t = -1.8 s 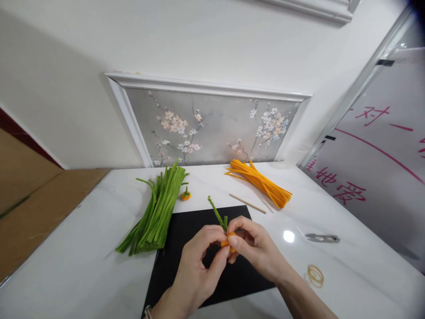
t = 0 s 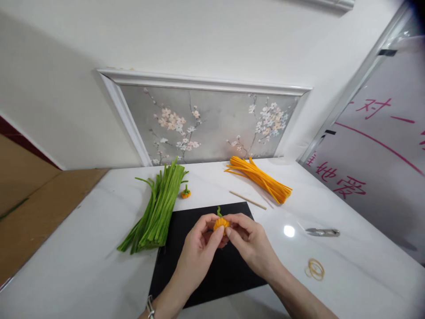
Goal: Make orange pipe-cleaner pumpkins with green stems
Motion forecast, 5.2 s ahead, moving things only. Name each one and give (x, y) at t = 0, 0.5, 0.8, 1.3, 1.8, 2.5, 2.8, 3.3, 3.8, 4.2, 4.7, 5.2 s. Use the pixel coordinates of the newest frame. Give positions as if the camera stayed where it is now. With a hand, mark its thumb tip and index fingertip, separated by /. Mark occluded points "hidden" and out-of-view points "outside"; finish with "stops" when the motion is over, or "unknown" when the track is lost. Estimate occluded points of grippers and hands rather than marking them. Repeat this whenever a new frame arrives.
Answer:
orange pipe-cleaner pumpkin with long green stem: (221, 224) (222, 229) (225, 226) (226, 221) (224, 223) (226, 222) (223, 224) (226, 233) (224, 227) (224, 231) (227, 233) (230, 236)
left hand: (223, 228)/(223, 220) (225, 230)/(226, 230) (229, 237)/(224, 216) (224, 233)/(222, 214) (217, 231)/(221, 222) (214, 217)/(218, 216) (217, 226)/(214, 221) (221, 230)/(217, 224) (228, 231)/(229, 229) (224, 235)/(227, 231) (224, 236)/(231, 233) (229, 235)/(229, 232)
right hand: (226, 229)/(221, 223) (225, 227)/(224, 229) (229, 221)/(229, 225) (231, 216)/(233, 218) (228, 224)/(225, 219) (228, 223)/(227, 216) (225, 225)/(224, 219) (226, 233)/(219, 230) (228, 224)/(225, 223) (229, 229)/(224, 233) (230, 233)/(228, 233) (231, 236)/(233, 237)

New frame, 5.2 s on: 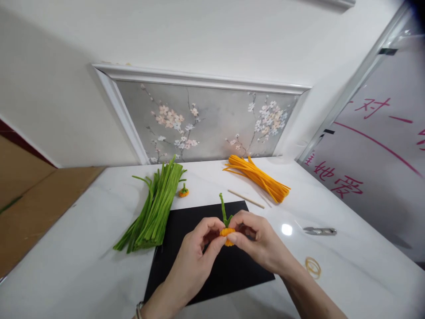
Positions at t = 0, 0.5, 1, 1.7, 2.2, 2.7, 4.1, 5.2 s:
orange pipe-cleaner pumpkin with long green stem: (228, 236) (223, 227) (226, 226) (226, 234) (227, 240) (224, 235) (221, 229) (223, 233)
left hand: (226, 235)/(226, 231) (224, 228)/(223, 221) (224, 230)/(220, 213) (224, 231)/(220, 220) (224, 235)/(223, 229) (229, 237)/(228, 240) (223, 237)/(222, 213) (222, 228)/(230, 225)
right hand: (228, 236)/(230, 237) (224, 238)/(222, 221) (228, 240)/(228, 220) (220, 260)/(218, 227) (227, 231)/(225, 232) (228, 231)/(223, 233) (229, 225)/(226, 227) (229, 232)/(219, 231)

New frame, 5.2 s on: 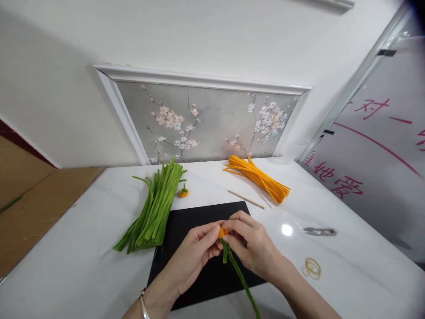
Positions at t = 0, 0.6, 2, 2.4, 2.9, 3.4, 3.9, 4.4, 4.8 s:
left hand: (222, 228)/(231, 226) (226, 235)/(234, 232) (224, 239)/(225, 216) (227, 245)/(226, 223) (230, 253)/(223, 214) (222, 234)/(225, 230) (226, 234)/(224, 233) (221, 235)/(229, 231) (222, 227)/(223, 225)
right hand: (229, 233)/(219, 231) (230, 232)/(221, 236) (232, 226)/(227, 220) (226, 230)/(223, 227) (225, 231)/(224, 229) (231, 230)/(220, 227) (229, 231)/(222, 235) (228, 229)/(225, 235) (228, 223)/(224, 221)

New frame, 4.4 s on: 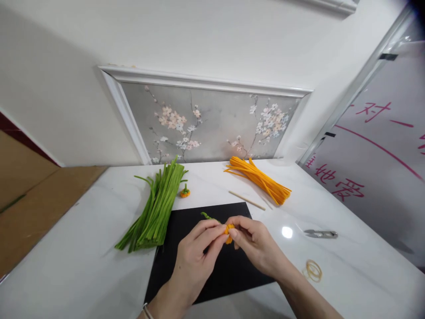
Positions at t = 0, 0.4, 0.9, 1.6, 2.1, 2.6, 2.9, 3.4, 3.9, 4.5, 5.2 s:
orange pipe-cleaner pumpkin with long green stem: (228, 233) (225, 230) (224, 232) (223, 223) (221, 229) (223, 230) (223, 232) (224, 227) (224, 228) (221, 223) (220, 227)
left hand: (222, 235)/(230, 231) (223, 227)/(225, 225) (218, 221)/(222, 221) (220, 215)/(220, 220) (223, 231)/(224, 222) (224, 226)/(225, 224) (225, 227)/(225, 229) (222, 220)/(225, 219) (226, 221)/(226, 224) (219, 215)/(219, 217) (220, 217)/(226, 218)
right hand: (230, 229)/(226, 235) (230, 223)/(225, 222) (232, 220)/(226, 221) (224, 228)/(223, 219) (222, 228)/(220, 226) (224, 226)/(225, 225) (223, 227)/(226, 228) (227, 222)/(225, 218) (227, 224)/(226, 224) (230, 225)/(228, 209) (236, 221)/(231, 226)

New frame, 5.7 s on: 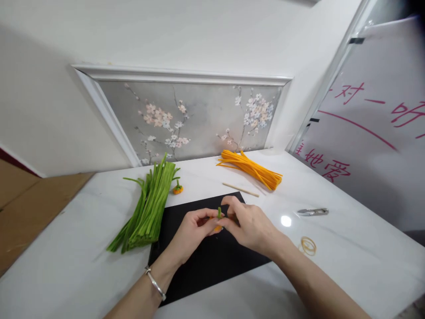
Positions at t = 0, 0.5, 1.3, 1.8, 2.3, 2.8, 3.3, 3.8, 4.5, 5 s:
orange pipe-cleaner pumpkin with long green stem: (217, 225) (214, 222) (216, 221) (219, 215) (214, 221) (216, 217) (218, 216) stops
left hand: (223, 218)/(225, 218) (220, 212)/(221, 213) (219, 218)/(224, 214) (218, 219)/(223, 208) (219, 220)/(221, 216) (215, 219)/(222, 211) (219, 219)/(218, 211) (223, 220)/(222, 215) (222, 217)/(218, 213) (219, 216)/(221, 212)
right hand: (224, 217)/(221, 208) (223, 221)/(220, 224) (224, 216)/(221, 222) (226, 210)/(220, 215) (228, 216)/(219, 219) (223, 211)/(219, 215) (227, 209)/(220, 212) (225, 214)/(219, 216) (225, 212)/(219, 215) (223, 212)/(223, 214)

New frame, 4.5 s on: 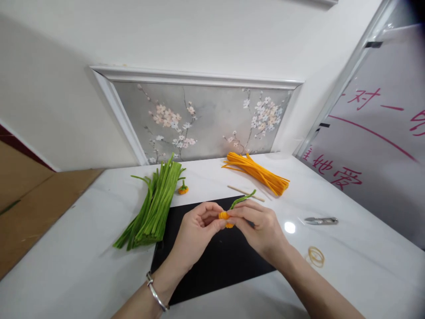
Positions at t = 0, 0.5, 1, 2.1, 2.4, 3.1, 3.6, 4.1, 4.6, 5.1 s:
orange pipe-cleaner pumpkin with long green stem: (226, 219) (227, 218) (229, 219) (229, 220) (227, 213) (225, 209) (223, 208) (222, 206) (216, 214) (218, 224)
left hand: (229, 220)/(225, 215) (226, 219)/(228, 215) (228, 220)/(231, 216) (230, 216)/(228, 209) (226, 210)/(227, 206) (221, 208)/(222, 202) (227, 218)/(225, 201) (222, 212)/(221, 196) (216, 222)/(213, 209) (220, 220)/(220, 216)
right hand: (232, 215)/(226, 217) (230, 215)/(230, 217) (233, 219)/(234, 219) (230, 214)/(231, 214) (236, 208)/(232, 205) (231, 218)/(226, 195) (232, 218)/(230, 194) (230, 216)/(231, 188) (228, 216)/(223, 209) (224, 217)/(216, 217)

